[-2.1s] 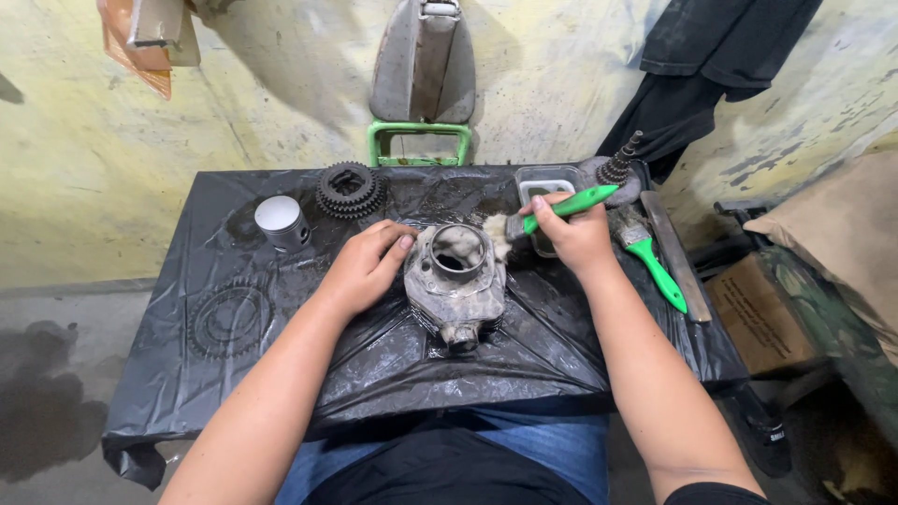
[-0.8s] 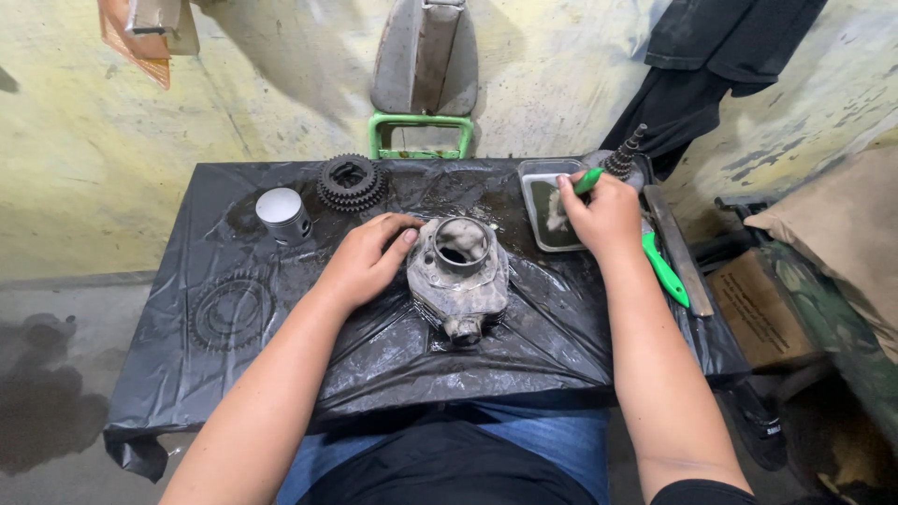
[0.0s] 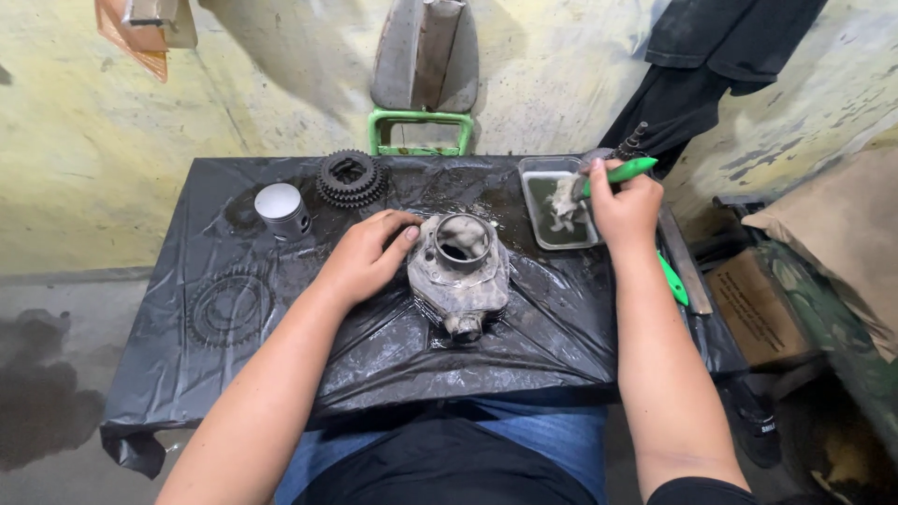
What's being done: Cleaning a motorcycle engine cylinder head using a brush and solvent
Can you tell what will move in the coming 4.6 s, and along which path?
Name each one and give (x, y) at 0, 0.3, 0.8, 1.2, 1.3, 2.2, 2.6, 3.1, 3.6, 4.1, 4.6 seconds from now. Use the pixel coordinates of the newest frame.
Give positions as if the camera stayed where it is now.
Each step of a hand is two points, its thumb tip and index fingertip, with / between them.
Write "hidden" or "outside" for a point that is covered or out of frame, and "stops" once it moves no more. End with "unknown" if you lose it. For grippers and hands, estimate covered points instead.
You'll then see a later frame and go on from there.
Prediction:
green-handled paintbrush: (600, 180) (620, 174) (625, 166) (630, 162) (637, 166) (637, 166) (555, 202) (580, 190) (530, 218) (568, 202) (569, 213)
right hand: (597, 163)/(589, 169) (621, 154)/(603, 160) (635, 152)/(614, 148) (649, 145)/(618, 145) (664, 146)/(621, 150) (682, 143)/(629, 154) (587, 172)/(539, 192) (604, 159)/(568, 179) (536, 220)/(526, 207) (583, 206)/(566, 190) (584, 209)/(570, 204)

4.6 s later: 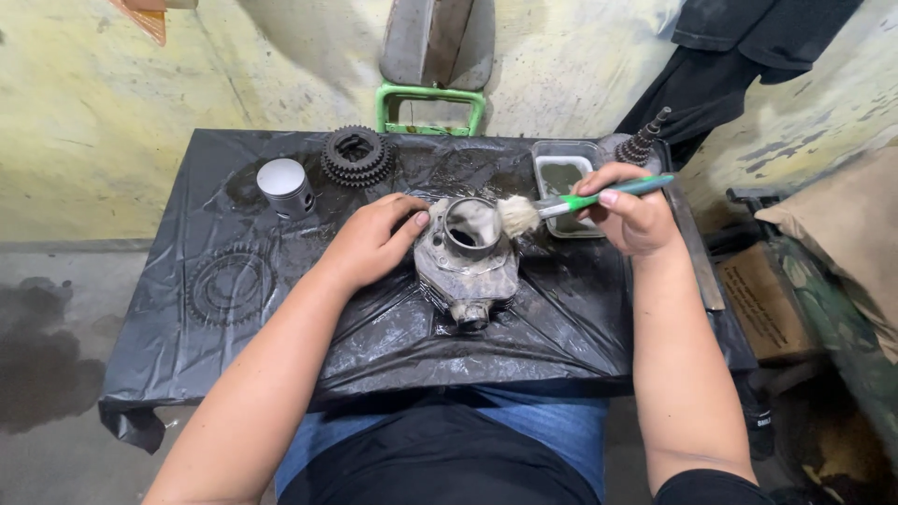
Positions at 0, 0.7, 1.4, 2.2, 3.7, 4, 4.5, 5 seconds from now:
green-handled paintbrush: (584, 201) (596, 178) (573, 203) (580, 205) (579, 221) (579, 220) (575, 199) (580, 219)
right hand: (599, 197)/(584, 191) (617, 153)/(598, 162) (571, 179)/(564, 197) (580, 177)/(569, 201) (575, 181)/(562, 216) (573, 180)/(563, 216) (580, 172)/(567, 198) (576, 182)/(564, 215)

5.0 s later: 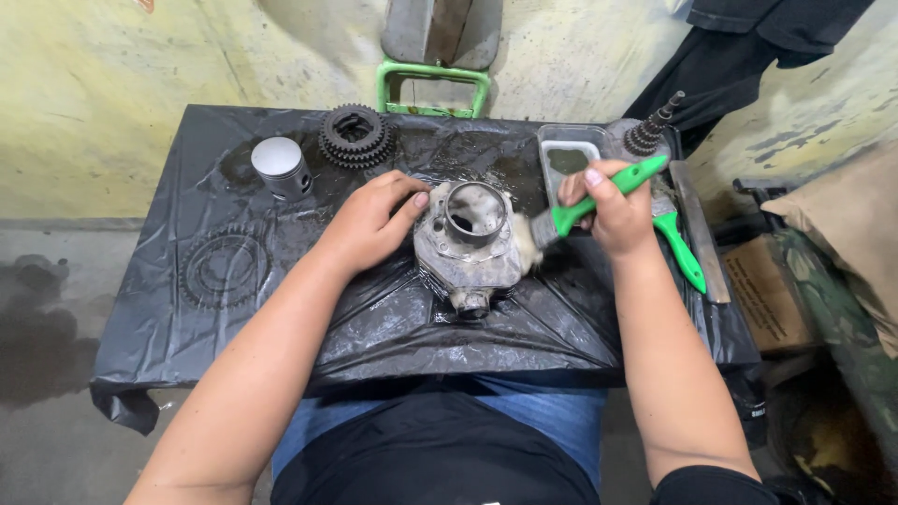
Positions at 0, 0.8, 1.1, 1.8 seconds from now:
green-handled paintbrush: (586, 206) (585, 194) (583, 186) (585, 185)
right hand: (585, 167)/(570, 201) (599, 156)/(578, 189) (590, 158)/(578, 173) (593, 158)/(583, 175)

